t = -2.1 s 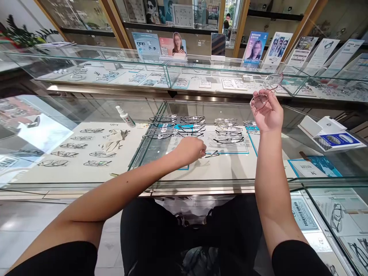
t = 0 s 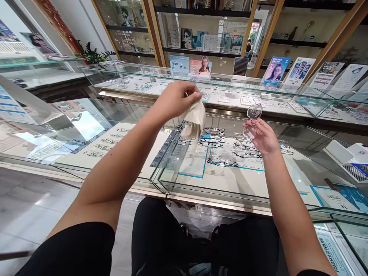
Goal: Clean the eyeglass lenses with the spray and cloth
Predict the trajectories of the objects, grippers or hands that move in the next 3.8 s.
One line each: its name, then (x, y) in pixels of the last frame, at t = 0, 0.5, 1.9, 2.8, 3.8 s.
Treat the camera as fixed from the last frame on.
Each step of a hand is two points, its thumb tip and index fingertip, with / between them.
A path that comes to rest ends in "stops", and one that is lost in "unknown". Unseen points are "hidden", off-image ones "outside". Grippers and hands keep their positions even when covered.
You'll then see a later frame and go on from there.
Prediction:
pink-framed eyeglasses: (252, 120) (247, 120) (237, 114) (243, 112) (229, 119)
beige cleaning cloth: (194, 120) (219, 128) (216, 130) (218, 132) (203, 129)
left hand: (200, 100)/(197, 104) (223, 95)/(217, 108) (213, 116)/(206, 119) (209, 109)/(211, 112) (201, 105)/(198, 111)
right hand: (255, 122)/(254, 124) (252, 120)/(250, 123) (240, 116)/(238, 118) (245, 113)/(244, 115) (233, 119)/(230, 121)

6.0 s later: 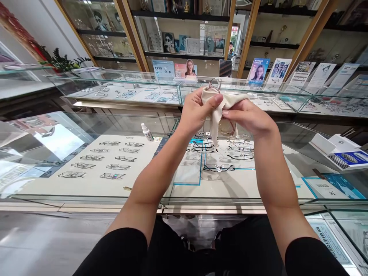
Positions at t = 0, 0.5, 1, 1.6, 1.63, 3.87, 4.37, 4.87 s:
pink-framed eyeglasses: (221, 109) (225, 109) (217, 109) (218, 109) (217, 109) (214, 102) (214, 105) (216, 109)
beige cleaning cloth: (219, 111) (212, 114) (211, 117) (211, 112) (210, 112) (201, 114) (200, 116) (201, 117)
left hand: (223, 94)/(217, 101) (220, 105)/(219, 105) (216, 90)/(212, 99) (220, 97)/(213, 99) (217, 94)/(212, 100) (214, 94)/(207, 95) (215, 94)/(206, 96) (218, 101)/(210, 101)
right hand: (219, 116)/(218, 112) (223, 105)/(226, 110) (214, 107)/(217, 113) stops

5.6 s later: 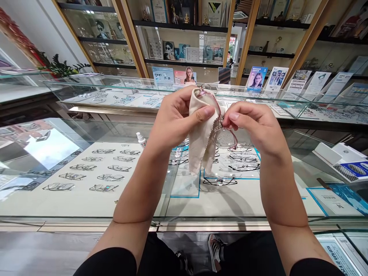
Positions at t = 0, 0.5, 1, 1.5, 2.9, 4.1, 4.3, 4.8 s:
pink-framed eyeglasses: (219, 123) (218, 120) (220, 120) (225, 101) (212, 89) (227, 99) (227, 98) (211, 89)
beige cleaning cloth: (202, 133) (203, 130) (207, 137) (212, 139) (206, 126) (219, 135) (220, 133) (207, 132)
left hand: (222, 117)/(213, 113) (224, 121)/(210, 108) (209, 95)/(205, 111) (222, 112)/(212, 131) (214, 89)/(209, 110) (233, 113)/(227, 120) (237, 117)/(230, 111) (211, 93)/(209, 104)
right hand: (227, 114)/(226, 127) (216, 122)/(220, 129) (218, 118)/(221, 125) (230, 102)/(227, 110) (209, 117)/(222, 130) (231, 94)/(224, 103) (232, 92)/(223, 102) (216, 107)/(222, 129)

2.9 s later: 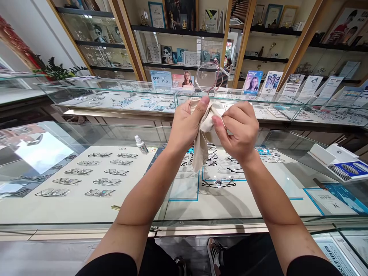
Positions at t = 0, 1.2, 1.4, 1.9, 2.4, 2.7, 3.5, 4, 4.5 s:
pink-framed eyeglasses: (209, 94) (224, 103) (224, 102) (208, 94) (206, 91) (213, 96) (223, 101) (235, 95) (224, 114)
beige cleaning cloth: (204, 129) (217, 138) (218, 136) (206, 134) (204, 128) (208, 130) (215, 134) (210, 128) (184, 113)
left hand: (211, 94)/(207, 113) (230, 117)/(225, 123) (234, 120)/(228, 114) (209, 97)/(207, 108) (207, 97)/(204, 107) (216, 103)/(209, 110) (228, 117)/(222, 115) (199, 92)/(198, 111) (214, 120)/(196, 102)
right hand: (207, 121)/(220, 133) (228, 98)/(221, 107) (229, 96)/(221, 106) (214, 111)/(220, 132) (209, 115)/(224, 134) (216, 110)/(225, 124) (225, 100)/(218, 104) (234, 93)/(225, 101) (224, 109)/(229, 119)

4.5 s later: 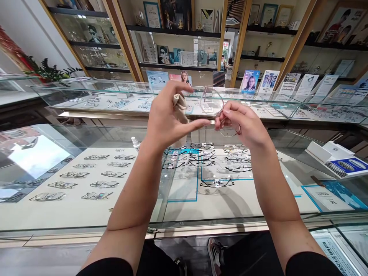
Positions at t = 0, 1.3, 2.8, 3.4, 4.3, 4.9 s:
pink-framed eyeglasses: (220, 113) (215, 99) (216, 91) stops
beige cleaning cloth: (180, 113) (177, 118) (175, 125) (181, 122) stops
left hand: (210, 120)/(192, 102) (212, 117)/(187, 79) (209, 111)/(188, 81) (211, 107)/(191, 86) (210, 105)/(187, 86) (208, 103)/(185, 82)
right hand: (220, 109)/(225, 119) (280, 80)/(261, 118) (228, 111)/(238, 86) (231, 109)/(244, 83) (232, 105)/(241, 83) (230, 107)/(236, 86)

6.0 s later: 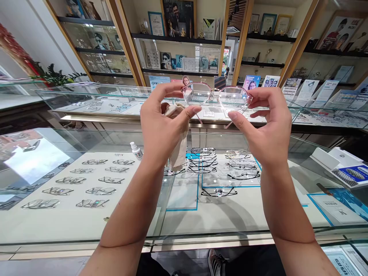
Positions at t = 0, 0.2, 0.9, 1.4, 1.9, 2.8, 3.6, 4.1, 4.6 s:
pink-framed eyeglasses: (216, 95) (215, 95) (216, 94) (215, 93) (216, 90) (199, 143) (203, 146) (203, 147) (207, 153)
beige cleaning cloth: (178, 136) (176, 127) (176, 114) (176, 114) (173, 115) (179, 161) (182, 162) (183, 163) (185, 163)
left hand: (204, 107)/(188, 89) (204, 108)/(186, 88) (204, 108)/(184, 85) (207, 109)/(187, 85) (208, 108)/(184, 84) (196, 154)/(179, 141) (198, 160)/(181, 141) (199, 156)/(183, 139) (201, 158)/(191, 138)
right hand: (230, 114)/(242, 95) (231, 114)/(243, 94) (232, 112)/(244, 89) (232, 112)/(243, 88) (237, 111)/(247, 86) (214, 154)/(218, 138) (225, 143)/(220, 141) (223, 143)/(221, 141) (229, 137)/(227, 146)

